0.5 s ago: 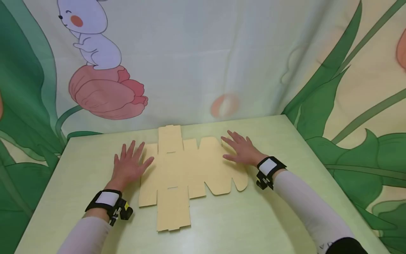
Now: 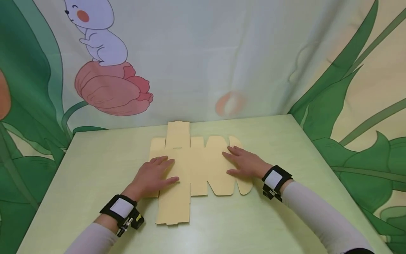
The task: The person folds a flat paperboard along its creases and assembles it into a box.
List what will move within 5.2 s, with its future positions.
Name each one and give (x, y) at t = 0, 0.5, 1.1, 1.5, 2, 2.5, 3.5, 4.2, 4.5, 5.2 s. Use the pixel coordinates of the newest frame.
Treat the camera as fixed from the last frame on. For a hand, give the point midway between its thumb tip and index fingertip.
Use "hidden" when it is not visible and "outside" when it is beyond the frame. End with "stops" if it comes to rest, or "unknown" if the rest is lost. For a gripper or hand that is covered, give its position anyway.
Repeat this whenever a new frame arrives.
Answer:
tan paperboard box blank: (193, 167) (195, 167) (203, 174) (201, 173) (201, 167) (202, 165) (201, 164) (202, 162) stops
left hand: (176, 168) (191, 172) (191, 174) (187, 169) (200, 173) unknown
right hand: (224, 161) (226, 170) (221, 170) (219, 171) (218, 171) (219, 148) (221, 133) (225, 127) (229, 127) (230, 132)

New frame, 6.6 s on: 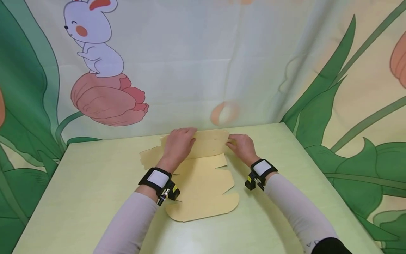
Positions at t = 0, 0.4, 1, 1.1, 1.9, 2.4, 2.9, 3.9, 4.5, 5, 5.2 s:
left hand: (196, 134) (194, 141) (197, 149) stops
right hand: (226, 142) (224, 140) (224, 141) (224, 141) (225, 139) (218, 148) (215, 149) (209, 150) (214, 152) (224, 157) (222, 158)

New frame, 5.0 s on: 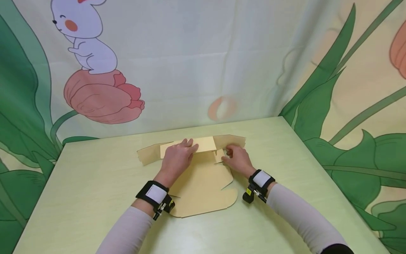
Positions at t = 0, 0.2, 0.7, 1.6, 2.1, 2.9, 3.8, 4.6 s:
right hand: (223, 153) (221, 154) (217, 153) (209, 160) (209, 156) (232, 139) (231, 145) (227, 156)

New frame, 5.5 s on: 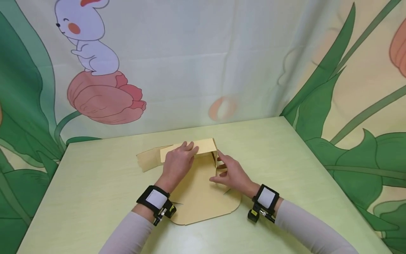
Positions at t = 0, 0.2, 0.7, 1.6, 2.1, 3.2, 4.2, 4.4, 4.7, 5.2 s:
left hand: (195, 151) (196, 151) (196, 151) (196, 152) (197, 151) (196, 149) (177, 148) stops
right hand: (211, 162) (213, 162) (211, 158) (210, 154) (211, 150) (212, 148) (215, 142) (213, 138) (205, 141) (202, 141)

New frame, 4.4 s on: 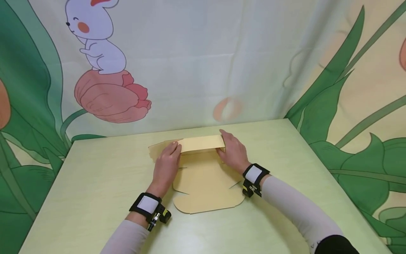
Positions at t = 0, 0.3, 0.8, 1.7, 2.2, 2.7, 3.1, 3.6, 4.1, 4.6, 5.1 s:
left hand: (181, 148) (181, 149) (183, 149) (188, 148) (189, 148) (190, 147) (192, 147) (191, 146) (190, 145) (185, 147) (175, 160)
right hand: (217, 139) (209, 142) (206, 141) (206, 143) unknown

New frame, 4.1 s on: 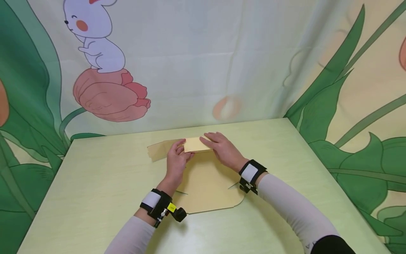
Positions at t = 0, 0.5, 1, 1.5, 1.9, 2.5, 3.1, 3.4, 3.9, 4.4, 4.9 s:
left hand: (189, 144) (184, 146) (174, 159) (176, 158) (181, 155) (187, 154) (194, 158) (195, 159) (193, 160) (193, 160) (177, 148)

